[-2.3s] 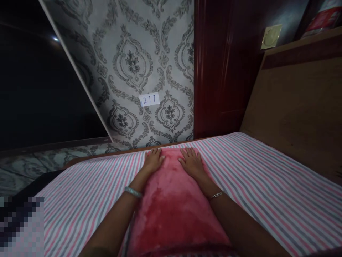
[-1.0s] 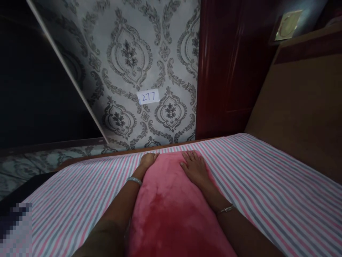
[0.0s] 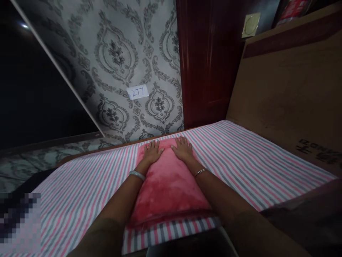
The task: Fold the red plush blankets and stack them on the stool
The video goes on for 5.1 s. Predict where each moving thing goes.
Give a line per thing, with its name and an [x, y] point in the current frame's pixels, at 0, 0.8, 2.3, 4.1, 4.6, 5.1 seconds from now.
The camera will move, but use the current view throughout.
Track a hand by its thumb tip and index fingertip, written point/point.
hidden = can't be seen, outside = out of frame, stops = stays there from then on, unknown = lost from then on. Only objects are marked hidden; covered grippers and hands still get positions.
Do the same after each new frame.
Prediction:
left hand: [163, 148]/[158, 142] [169, 184]/[166, 165] [174, 217]/[179, 201] unknown
right hand: [172, 145]/[177, 138] [172, 175]/[172, 160] [170, 147]/[169, 140] [148, 147]/[145, 145] [157, 142]/[154, 138] [170, 151]/[166, 144]

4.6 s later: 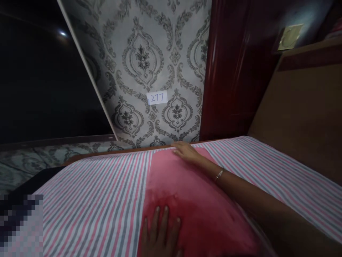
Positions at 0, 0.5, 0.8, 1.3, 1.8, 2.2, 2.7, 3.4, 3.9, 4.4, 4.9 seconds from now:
left hand: [172, 235]/[179, 218] [170, 234]/[180, 218] [170, 235]/[181, 218] [175, 215]/[182, 198] [208, 194]/[211, 191] outside/[252, 230] outside [186, 201]/[190, 185] outside/[222, 251] outside/[226, 240] [231, 222]/[228, 191]
right hand: [174, 153]/[170, 147] [189, 164]/[183, 156] [196, 156]/[193, 149] [184, 157]/[180, 149] [180, 166]/[173, 159] [179, 166]/[173, 159] [180, 166]/[173, 160] [172, 166]/[166, 160] [172, 166]/[167, 160] [176, 156]/[169, 151] [188, 162]/[181, 155]

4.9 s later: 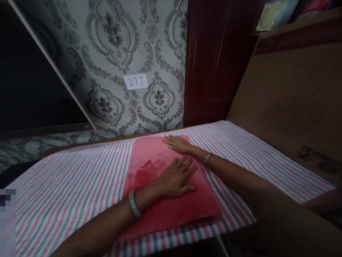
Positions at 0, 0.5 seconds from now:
left hand: [197, 192]/[198, 169] [211, 231]/[225, 218]

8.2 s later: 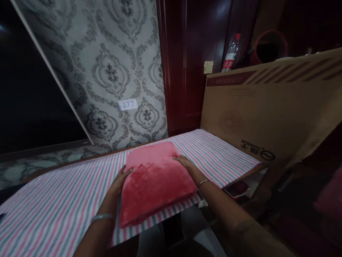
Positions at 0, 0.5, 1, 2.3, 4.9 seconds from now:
left hand: [135, 168]/[126, 164] [154, 189]/[153, 174] [145, 221]/[144, 197] [140, 227]/[137, 229] unknown
right hand: [172, 157]/[171, 157] [175, 168]/[170, 162] [182, 174]/[178, 164] [183, 179]/[181, 172] [162, 192]/[156, 175]

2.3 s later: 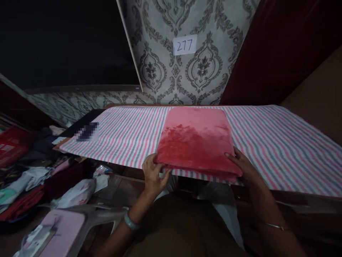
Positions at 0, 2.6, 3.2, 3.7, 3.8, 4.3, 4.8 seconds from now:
right hand: [224, 152]/[222, 144] [195, 153]/[194, 135] [208, 138]/[209, 126] [205, 118]/[205, 112] [207, 117]/[209, 111] [210, 120]/[206, 115] [197, 126]/[194, 125]

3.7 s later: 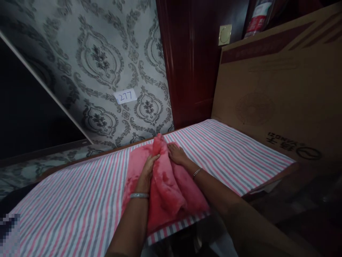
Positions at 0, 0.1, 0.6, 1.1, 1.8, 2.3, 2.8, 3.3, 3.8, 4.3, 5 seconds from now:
left hand: [161, 155]/[161, 154] [161, 155]/[161, 154] [161, 156]/[162, 154] [161, 155]/[160, 155] [160, 155]/[161, 153] [161, 155]/[160, 150] [161, 155]/[162, 152] [160, 156]/[161, 153] [161, 156]/[161, 153] [160, 155]/[161, 153] [151, 150]/[153, 148]
right hand: [168, 152]/[166, 145] [169, 150]/[169, 143] [170, 155]/[165, 150] [161, 166]/[158, 166] [204, 185]/[210, 193] [189, 169]/[183, 161] [163, 153]/[162, 151] [187, 163]/[190, 171] [207, 192]/[199, 176] [164, 225]/[154, 216] [153, 167]/[148, 156]

